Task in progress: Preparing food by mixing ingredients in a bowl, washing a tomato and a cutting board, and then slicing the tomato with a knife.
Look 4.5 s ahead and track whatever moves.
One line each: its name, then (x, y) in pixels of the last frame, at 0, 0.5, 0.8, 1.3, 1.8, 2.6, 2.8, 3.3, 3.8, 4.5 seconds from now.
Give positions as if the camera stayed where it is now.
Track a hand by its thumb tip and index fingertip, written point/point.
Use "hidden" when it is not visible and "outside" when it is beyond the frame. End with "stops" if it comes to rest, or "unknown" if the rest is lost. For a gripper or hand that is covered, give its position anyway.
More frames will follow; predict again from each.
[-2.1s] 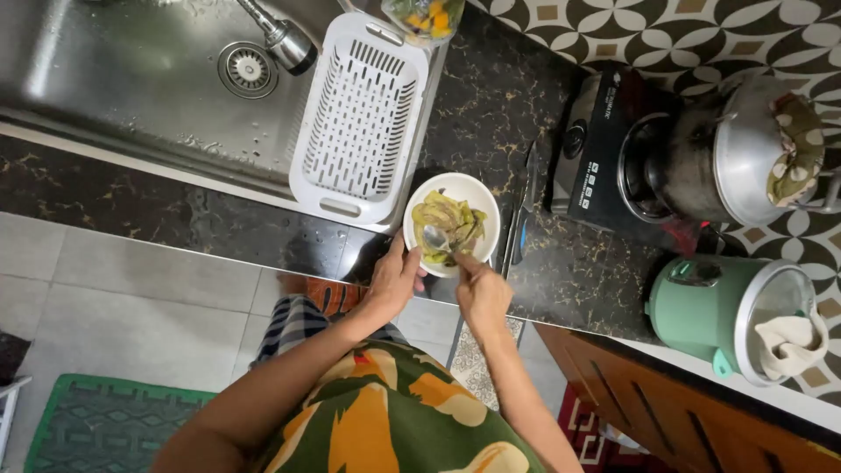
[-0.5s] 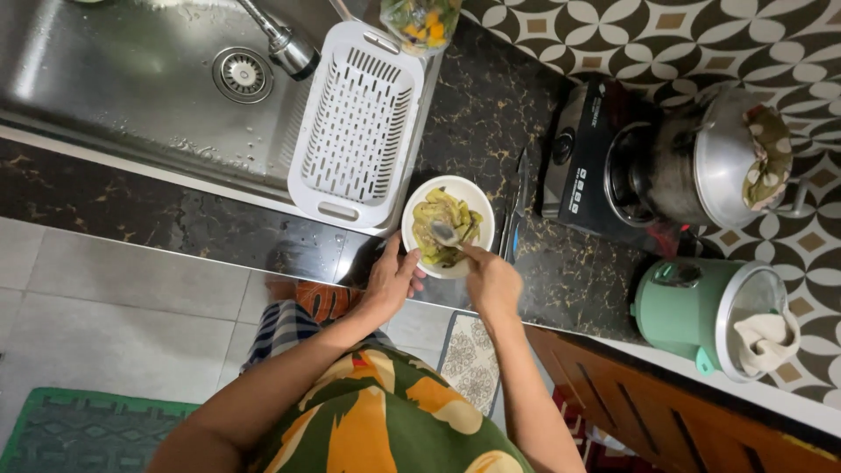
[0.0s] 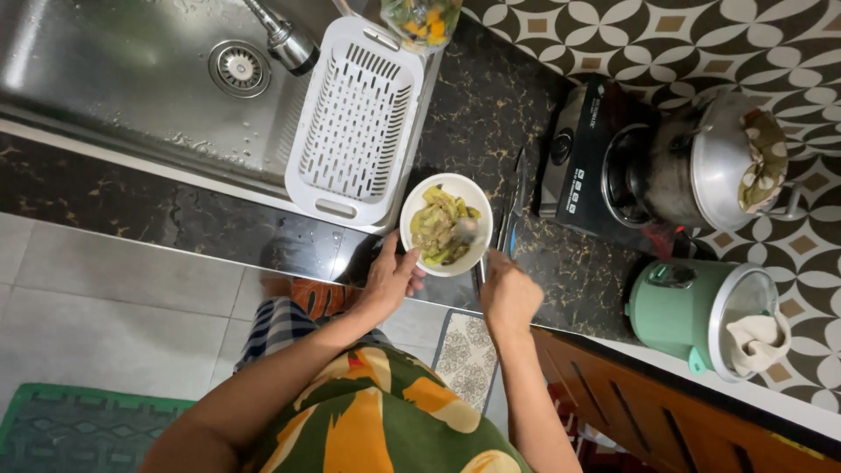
metal spoon: (478, 243) (459, 244) (474, 235) (461, 241) (450, 256) (456, 259) (450, 255) (456, 236) (464, 232) (463, 245)
right hand: (496, 272)/(486, 258) (471, 265)/(461, 255) (494, 254)/(480, 244) (477, 266)/(465, 251) (463, 270)/(457, 262) (471, 288)/(456, 268) (462, 279)/(448, 263) (469, 270)/(456, 250) (474, 264)/(463, 243) (473, 263)/(463, 254)

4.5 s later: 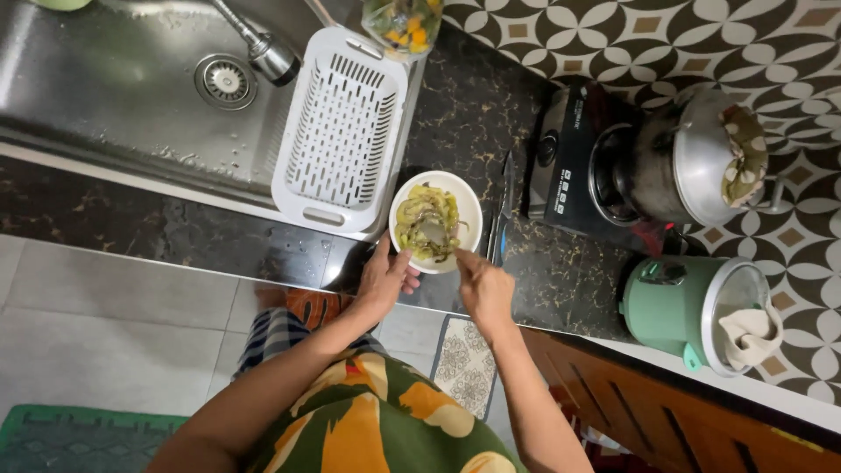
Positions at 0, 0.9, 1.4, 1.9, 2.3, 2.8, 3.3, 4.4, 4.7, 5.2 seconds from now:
metal spoon: (451, 248) (454, 241) (468, 228) (449, 233) (458, 241) (446, 238) (436, 234) (461, 243) (451, 252) (467, 241)
right hand: (461, 266)/(451, 257) (462, 267)/(454, 248) (470, 256)/(468, 234) (455, 254)/(447, 244) (465, 259)/(457, 251) (453, 253)/(447, 243) (445, 251)/(436, 242) (469, 265)/(460, 256) (458, 269)/(449, 264) (471, 263)/(467, 255)

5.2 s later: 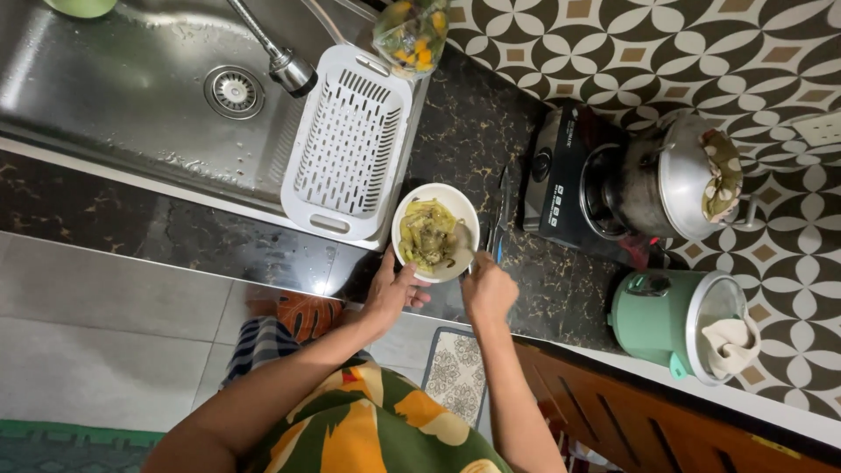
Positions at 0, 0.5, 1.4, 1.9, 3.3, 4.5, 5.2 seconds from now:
metal spoon: (469, 248) (438, 258) (442, 256) (440, 256) (445, 254) (453, 246) (447, 239)
right hand: (473, 269)/(468, 262) (447, 272)/(438, 266) (454, 273)/(446, 266) (446, 270)/(437, 263) (457, 270)/(448, 266) (464, 269)/(455, 258) (464, 268)/(449, 248)

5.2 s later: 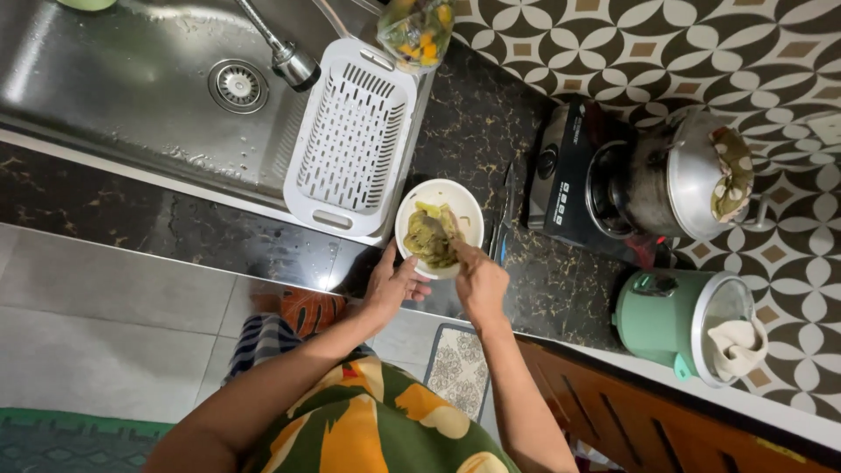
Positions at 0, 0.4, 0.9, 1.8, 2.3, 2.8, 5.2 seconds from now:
metal spoon: (451, 236) (463, 243) (455, 234) (450, 234) (457, 258) (451, 258) hidden
right hand: (467, 266)/(452, 246) (480, 281)/(467, 253) (470, 265)/(457, 242) (465, 261)/(451, 242) (459, 270)/(454, 263) (455, 271)/(449, 263) unknown

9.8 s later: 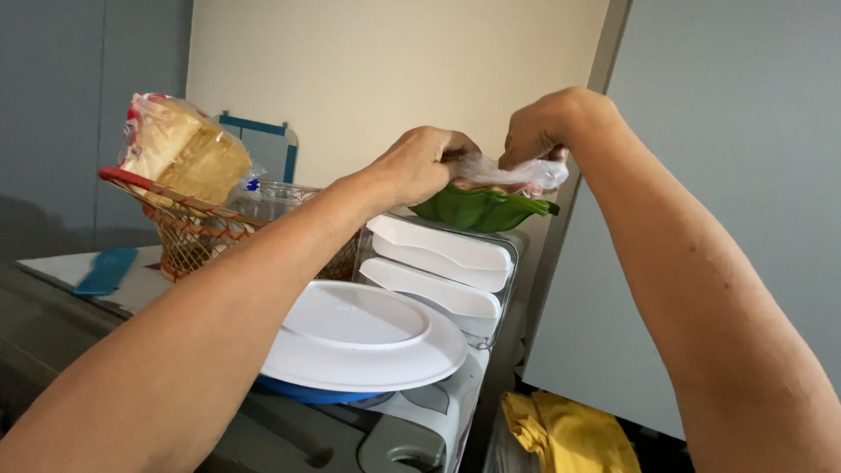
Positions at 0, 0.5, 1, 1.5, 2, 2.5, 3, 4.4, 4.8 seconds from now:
red tomato: hidden (523, 161) (545, 119) (711, 306) outside hidden hidden outside outside
clear plastic produce bag: (510, 175) (517, 181) (522, 177) (493, 161) hidden hidden hidden hidden hidden
left hand: (466, 167)/(483, 159) (483, 170)/(485, 187) (484, 174)/(486, 171) (424, 144)/(430, 123) unknown
right hand: (505, 180)/(523, 172) (517, 174)/(522, 160) (542, 149)/(537, 103) (768, 343)/(701, 260) outside unknown

